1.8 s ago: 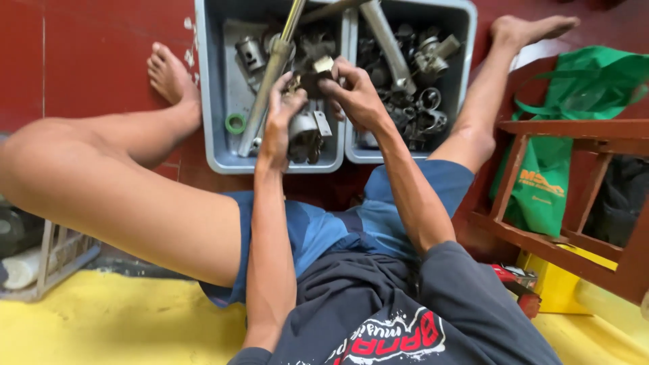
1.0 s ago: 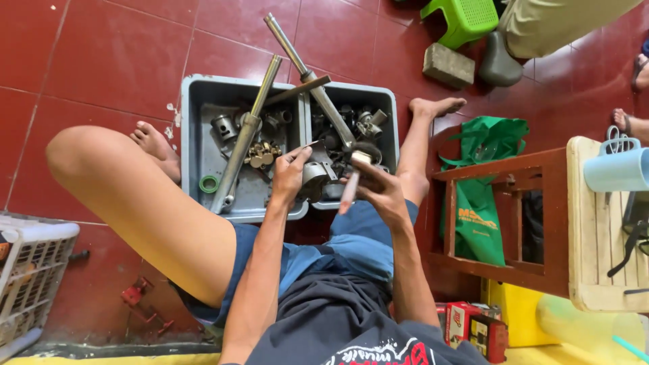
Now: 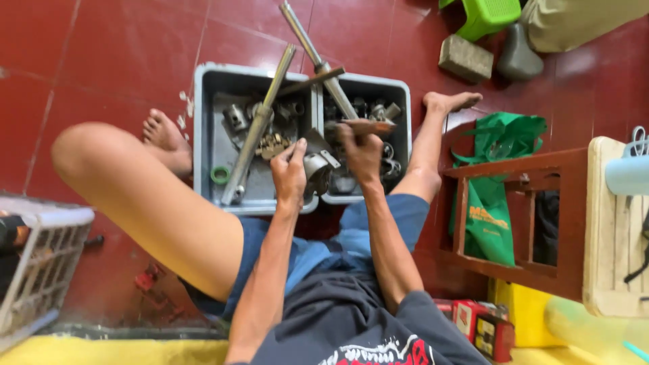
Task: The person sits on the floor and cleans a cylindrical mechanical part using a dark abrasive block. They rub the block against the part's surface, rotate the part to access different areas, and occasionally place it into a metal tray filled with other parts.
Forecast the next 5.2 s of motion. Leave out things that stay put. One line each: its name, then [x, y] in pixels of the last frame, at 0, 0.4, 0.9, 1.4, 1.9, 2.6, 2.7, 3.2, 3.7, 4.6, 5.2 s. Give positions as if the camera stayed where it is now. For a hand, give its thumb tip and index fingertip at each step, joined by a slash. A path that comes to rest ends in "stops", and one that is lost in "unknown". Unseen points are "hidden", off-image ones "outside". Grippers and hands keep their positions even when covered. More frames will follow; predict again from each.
cylindrical metal mechanical part: [317, 170] [314, 170] [307, 163] [306, 155] [304, 159] [297, 162] [298, 162] [324, 153] [329, 148] [319, 149] [315, 147]
paintbrush with orange-tipped handle: [357, 128] [351, 121] [351, 127] [331, 110] [335, 113] hidden hidden hidden hidden hidden hidden
dark abrasive pad: [315, 140] [306, 140] [302, 134] [297, 131] [295, 135] [295, 127] [298, 125] [347, 150] [354, 157] [337, 147] [329, 150]
left hand: [303, 143]/[306, 141] [301, 140]/[302, 139] [290, 133]/[289, 130] [291, 130]/[291, 127] [289, 137]/[287, 133] [283, 130]/[284, 129] [282, 129]/[287, 130] [318, 128]/[320, 124] [351, 144]/[328, 130] [336, 142]/[322, 138] [331, 136]/[326, 138]
right hand: [340, 127]/[342, 127] [334, 122]/[335, 122] [334, 120]/[335, 124] [318, 112]/[317, 107] [314, 113]/[313, 112] [305, 122]/[297, 115] [305, 122]/[304, 116] [344, 169]/[349, 154] [343, 160]/[349, 151] [331, 158]/[342, 129] [327, 158]/[325, 131]

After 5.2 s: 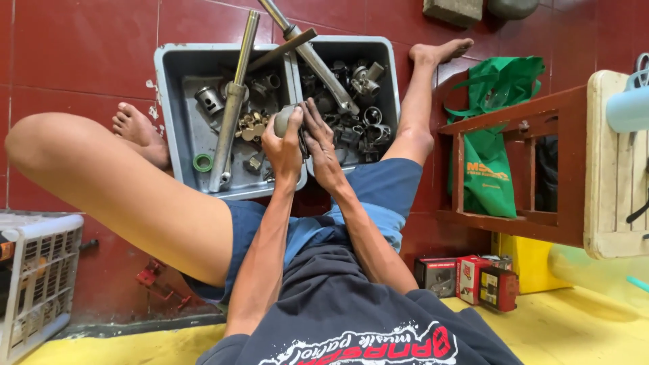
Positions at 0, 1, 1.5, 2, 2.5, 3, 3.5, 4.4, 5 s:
dark abrasive pad: [305, 124] [320, 137] [314, 144] [314, 142] [313, 142] [308, 128] [316, 139] [318, 133] [311, 130]
left hand: [303, 108]/[299, 111] [307, 108]/[292, 105] [303, 106]/[288, 106] [307, 110]/[288, 104] [305, 111]/[286, 104] [298, 108]/[281, 104] [304, 111]/[289, 108] [307, 110]/[297, 116] [303, 109]/[295, 114]
right hand: [305, 132]/[298, 103] [312, 138]/[325, 127] [313, 148]/[309, 140] [316, 151]/[314, 140] [318, 147]/[313, 138] [315, 141]/[313, 136] [313, 141]/[308, 138] stops

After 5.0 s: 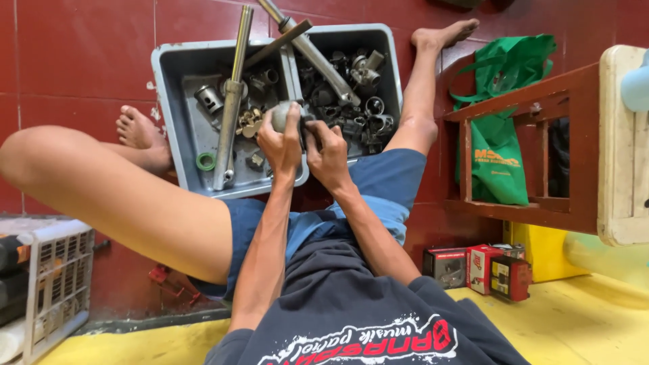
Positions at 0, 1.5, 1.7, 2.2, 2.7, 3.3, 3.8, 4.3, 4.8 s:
left hand: [297, 105]/[290, 110] [283, 99]/[278, 102] [287, 100]/[282, 104] [286, 100]/[285, 108] [287, 102]/[287, 106] [281, 100]/[283, 103] [277, 94]/[279, 95] [278, 94]/[281, 102] [276, 96]/[279, 103]

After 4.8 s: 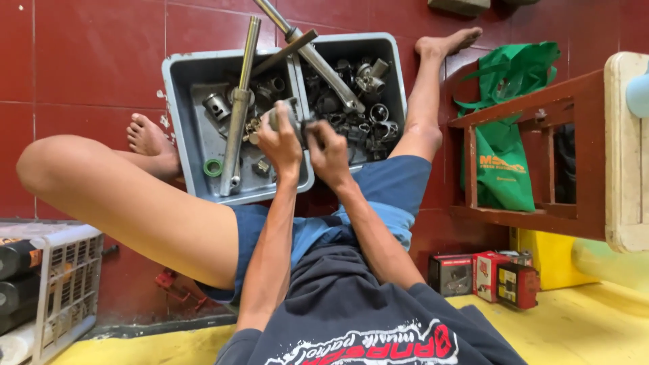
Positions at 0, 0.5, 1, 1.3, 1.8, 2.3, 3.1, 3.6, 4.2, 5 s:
cylindrical metal mechanical part: [285, 120] [285, 121] [287, 122] [286, 125] [277, 122] [282, 123] [283, 122] [284, 117] [296, 144] [244, 124]
dark abrasive pad: [311, 129] [311, 139] [309, 127] [308, 127] [299, 134] [312, 152] [328, 139] [335, 147] [321, 133] [250, 93]
left hand: [283, 104]/[286, 111] [281, 104]/[287, 114] [285, 106]/[289, 114] [284, 106]/[286, 113] [272, 105]/[278, 114] [269, 106]/[276, 113] [274, 103]/[277, 106] [295, 102]/[279, 104] [289, 121]/[300, 126] [223, 114]/[231, 97]
right hand: [307, 138]/[304, 135] [308, 144]/[304, 141] [307, 136]/[302, 133] [308, 136]/[303, 133] [299, 142]/[294, 138] [311, 154]/[306, 154] [338, 140]/[332, 139] [342, 141]/[334, 150] [318, 132]/[316, 134] [281, 159]/[279, 158]

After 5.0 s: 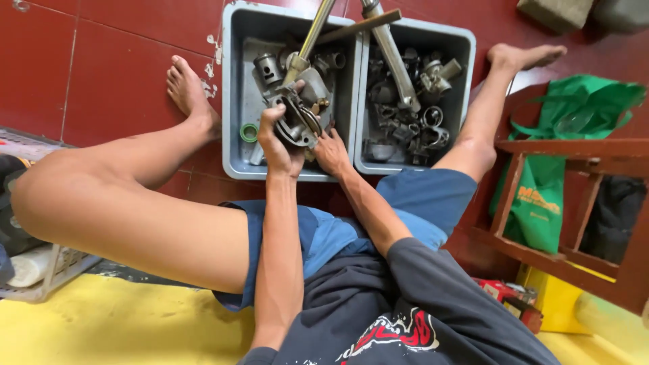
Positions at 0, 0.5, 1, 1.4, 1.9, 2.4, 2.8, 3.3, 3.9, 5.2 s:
cylindrical metal mechanical part: [297, 119] [307, 130] [304, 126] [314, 128] [314, 129] [318, 132] [325, 130] [321, 133] [329, 127] [317, 129]
paintbrush with orange-tipped handle: hidden [344, 119] [341, 123] [344, 114] [363, 115] [369, 108] [413, 110] [361, 106] [374, 95] hidden
dark abrasive pad: [312, 85] [321, 88] [319, 85] [320, 91] [321, 98] [335, 99] [342, 98] [333, 97] [336, 85] [335, 99]
left hand: [278, 105]/[289, 84] [301, 117]/[305, 104] [293, 108]/[303, 85] [301, 113]/[307, 104] [309, 109]/[311, 109] [306, 114]/[314, 100] [314, 118]/[326, 92] [312, 122]/[309, 85] [315, 120]/[323, 102] [306, 111]/[309, 103]
right hand: [314, 147]/[312, 145] [339, 127]/[342, 99] [338, 126]/[343, 103] [336, 125]/[342, 101] [351, 123]/[361, 96] [376, 114]/[388, 86] [406, 110]/[398, 103] [337, 111]/[345, 108] [347, 100]/[349, 101] [346, 99]/[338, 85]

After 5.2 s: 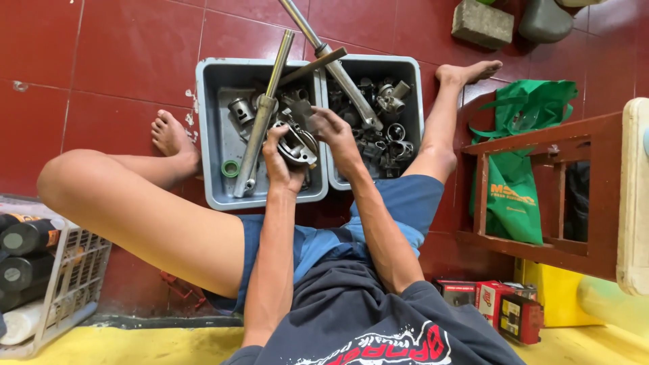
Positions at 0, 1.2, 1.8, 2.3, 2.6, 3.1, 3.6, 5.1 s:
cylindrical metal mechanical part: [295, 143] [304, 134] [303, 135] [307, 136] [308, 139] [304, 136] [307, 143] [311, 144]
dark abrasive pad: [307, 116] [329, 137] [327, 145] [331, 145] [333, 146] [329, 142] [332, 149] [334, 152]
left hand: [282, 128]/[286, 122] [292, 119]/[300, 113] [301, 118]/[304, 116] [298, 118]/[309, 120] [299, 120]/[308, 121] [290, 118]/[303, 120] [297, 120]/[310, 124] [297, 121]/[308, 130]
right hand: [316, 114]/[310, 104] [330, 142]/[337, 133] [319, 147]/[317, 139] [323, 146]/[322, 141] [323, 143]/[323, 137] [320, 146]/[318, 146] [321, 146]/[321, 146] [328, 153]/[324, 152]

